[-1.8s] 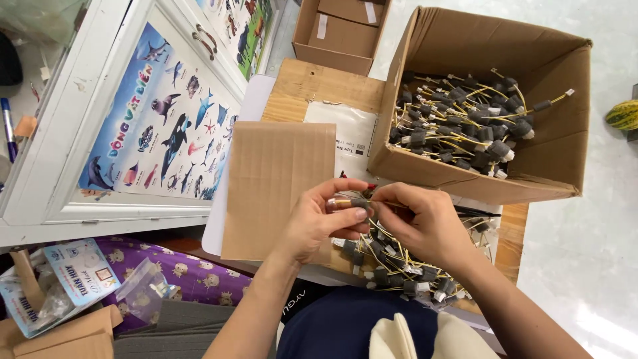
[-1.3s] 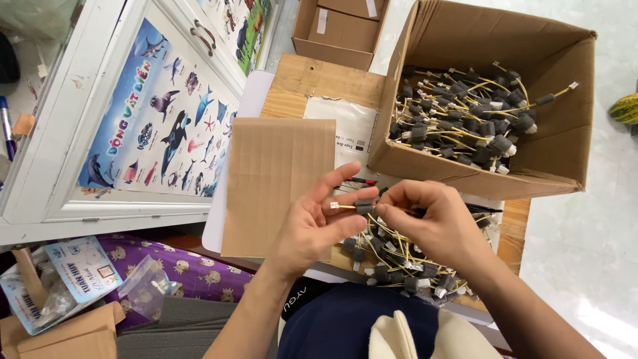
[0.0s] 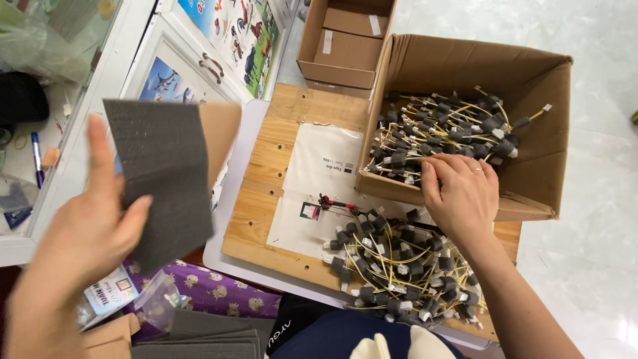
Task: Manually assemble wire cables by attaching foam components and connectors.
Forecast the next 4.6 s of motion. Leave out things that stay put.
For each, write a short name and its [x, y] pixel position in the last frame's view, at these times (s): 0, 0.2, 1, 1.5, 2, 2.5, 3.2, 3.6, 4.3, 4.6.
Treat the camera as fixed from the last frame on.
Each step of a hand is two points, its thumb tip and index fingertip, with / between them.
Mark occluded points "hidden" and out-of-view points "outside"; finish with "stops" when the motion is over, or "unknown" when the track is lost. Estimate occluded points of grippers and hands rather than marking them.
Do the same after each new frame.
gray foam sheet with brown backing paper: [174, 175] [160, 273] [257, 241] [255, 230] [252, 232] stops
yellow cable with white connectors: hidden hidden [368, 222] [361, 228] [360, 224] [322, 215] [333, 218] [335, 217] [325, 227] [329, 233]
small gray foam piece: hidden hidden hidden hidden hidden hidden [309, 227] [324, 218] [314, 214] [315, 232]
left hand: [145, 205]/[85, 129] [122, 252]/[149, 210] [295, 192]/[294, 164] [299, 189]/[297, 162] [299, 193]/[300, 173] [301, 195]/[290, 181] [299, 232]/[301, 225] [317, 226]/[317, 223] [269, 198]/[325, 216] [316, 238]/[321, 211]
right hand: [426, 165]/[426, 163] [423, 166]/[424, 163] [367, 241]/[369, 234] [358, 235]/[360, 223] [359, 226]/[358, 214] [317, 216]/[315, 207] [334, 227]/[342, 211] [334, 225]/[337, 210] [328, 228]/[331, 218] [329, 235]/[331, 233]

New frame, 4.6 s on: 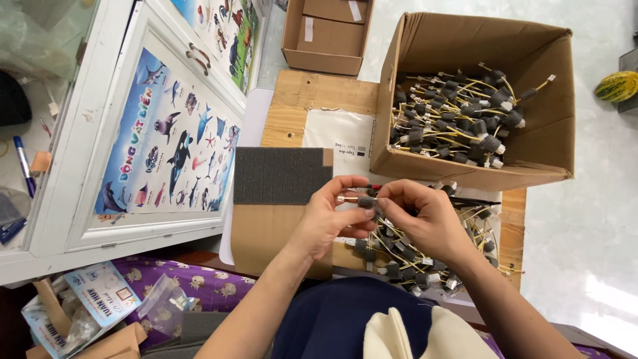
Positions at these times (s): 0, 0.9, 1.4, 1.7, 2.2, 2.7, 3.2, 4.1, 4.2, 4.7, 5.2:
yellow cable with white connectors: hidden hidden [379, 207] [388, 183] [368, 188] [379, 190] stops
small gray foam piece: hidden hidden hidden hidden hidden hidden [312, 155] [365, 196] stops
left hand: [366, 208]/[366, 182] [370, 199]/[358, 157] [373, 227]/[374, 232] [378, 219]/[381, 230] [312, 161]/[316, 140] [316, 168]/[322, 153] [321, 168]/[308, 150] [360, 198]/[360, 198] [362, 195]/[361, 198] [365, 199]/[361, 207] [362, 189]/[359, 197]
right hand: [383, 202]/[382, 201] [420, 163]/[418, 160] [431, 193]/[429, 209] [380, 184]/[377, 170] [364, 195]/[358, 181] [376, 197]/[369, 170] [374, 196]/[370, 175] [376, 195]/[372, 182] stops

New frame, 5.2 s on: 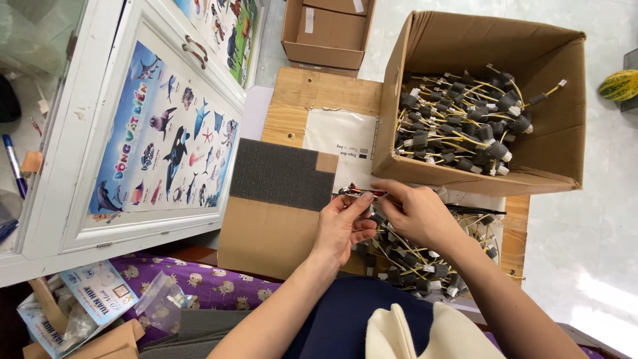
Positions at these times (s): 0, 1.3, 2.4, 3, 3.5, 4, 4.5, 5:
yellow cable with white connectors: [380, 195] [386, 217] hidden hidden hidden hidden hidden hidden
yellow cable with white connectors: hidden hidden hidden [423, 249] [414, 214] [373, 190] [378, 192] [380, 196]
small gray foam piece: [367, 204] [375, 218] hidden hidden hidden hidden hidden hidden
small gray foam piece: hidden hidden hidden [307, 161] [326, 175] [307, 178] [367, 200] [363, 201]
left hand: [365, 195]/[361, 202] [359, 202]/[373, 178] [313, 172]/[317, 156] [314, 171]/[304, 148] [315, 177]/[312, 176] [296, 185]/[297, 170] [361, 206]/[361, 204] [358, 198]/[356, 207]
right hand: [382, 200]/[376, 188] [392, 230]/[387, 213] [391, 238]/[387, 229] [433, 259]/[423, 232] [431, 216]/[418, 210] [374, 192]/[373, 190] [378, 201]/[376, 188] [381, 203]/[378, 191]

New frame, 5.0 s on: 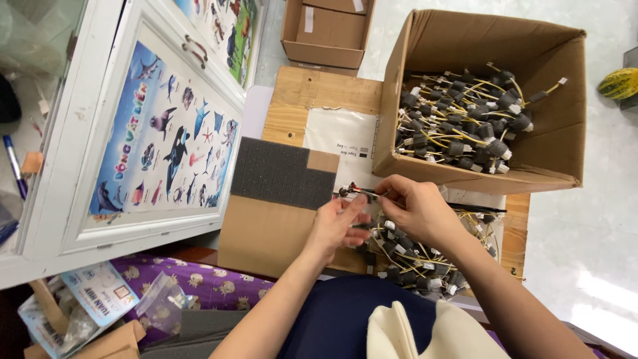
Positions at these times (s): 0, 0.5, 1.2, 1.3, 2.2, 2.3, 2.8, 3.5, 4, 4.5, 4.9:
yellow cable with white connectors: [380, 195] [385, 208] [387, 210] [387, 209] hidden hidden hidden hidden hidden hidden hidden
yellow cable with white connectors: hidden hidden hidden hidden hidden hidden [410, 238] [394, 229] [373, 188] stops
small gray foam piece: [363, 200] [372, 210] [373, 209] [375, 207] hidden hidden hidden hidden hidden hidden hidden
left hand: [358, 197]/[356, 207] [367, 205]/[380, 198] [360, 202]/[363, 165] [368, 219]/[365, 164] [382, 216]/[381, 207] [394, 229]/[390, 213] [413, 255]/[404, 241] [371, 233]/[371, 229] [338, 206]/[339, 204] [329, 199]/[328, 175] [328, 191]/[320, 181]
right hand: [380, 202]/[378, 190] [390, 207]/[388, 202] [389, 215]/[392, 211] [389, 210]/[392, 213] [471, 136]/[479, 108] [468, 144]/[469, 123] [412, 216]/[408, 242] [405, 231]/[398, 230] [377, 192]/[372, 184] [376, 199]/[372, 170] [377, 197]/[374, 186]

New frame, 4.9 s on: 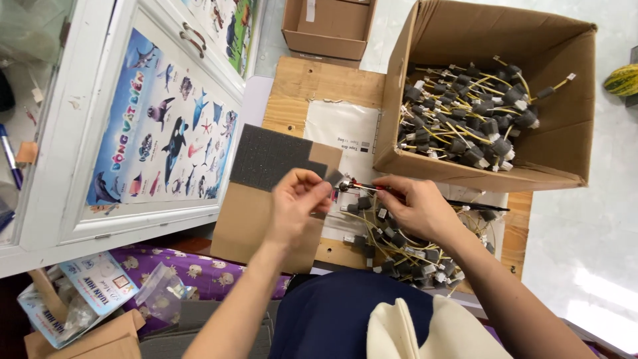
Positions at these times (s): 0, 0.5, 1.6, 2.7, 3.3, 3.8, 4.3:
yellow cable with white connectors: [377, 188] [378, 191] [384, 196] [396, 218] hidden hidden hidden
yellow cable with white connectors: hidden hidden hidden hidden [347, 214] [377, 199] [370, 190]
small gray foam piece: [334, 177] [366, 197] [368, 181] [385, 218] hidden hidden hidden
left hand: [328, 188]/[320, 178] [359, 201]/[358, 199] [323, 173]/[373, 191] [376, 227]/[379, 186] [339, 221]/[340, 207] [376, 228]/[380, 229] [304, 149]/[307, 136]
right hand: [377, 195]/[375, 184] [379, 195]/[376, 184] [389, 198]/[390, 190] [399, 222]/[406, 223] [457, 157]/[459, 140] [376, 200]/[371, 194] [370, 196]/[364, 187]

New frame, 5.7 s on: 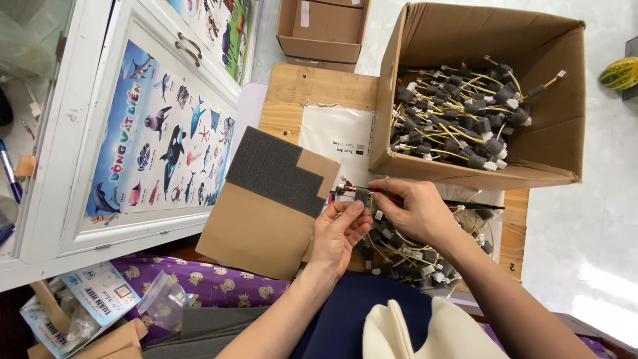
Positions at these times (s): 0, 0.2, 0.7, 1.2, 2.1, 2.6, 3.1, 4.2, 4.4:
yellow cable with white connectors: [373, 191] [373, 193] [382, 206] [386, 214] hidden hidden hidden hidden hidden
yellow cable with white connectors: hidden hidden hidden hidden [377, 230] [377, 225] [401, 209] [371, 190] [370, 190]
small gray foam piece: [362, 197] [363, 198] [370, 211] [372, 210] hidden hidden hidden hidden hidden
left hand: [356, 204]/[354, 207] [358, 196]/[356, 202] [348, 192]/[370, 199] [343, 184]/[365, 174] [362, 228]/[364, 221] [376, 218]/[369, 223] [361, 211]/[368, 195] [300, 167]/[306, 150] [299, 167]/[300, 149]
right hand: [377, 197]/[374, 185] [378, 199]/[374, 186] [389, 209]/[388, 203] [395, 225]/[389, 216] [417, 182]/[407, 167] [382, 213]/[373, 191] [413, 208]/[407, 201] [370, 196]/[369, 186] [369, 195]/[367, 185]

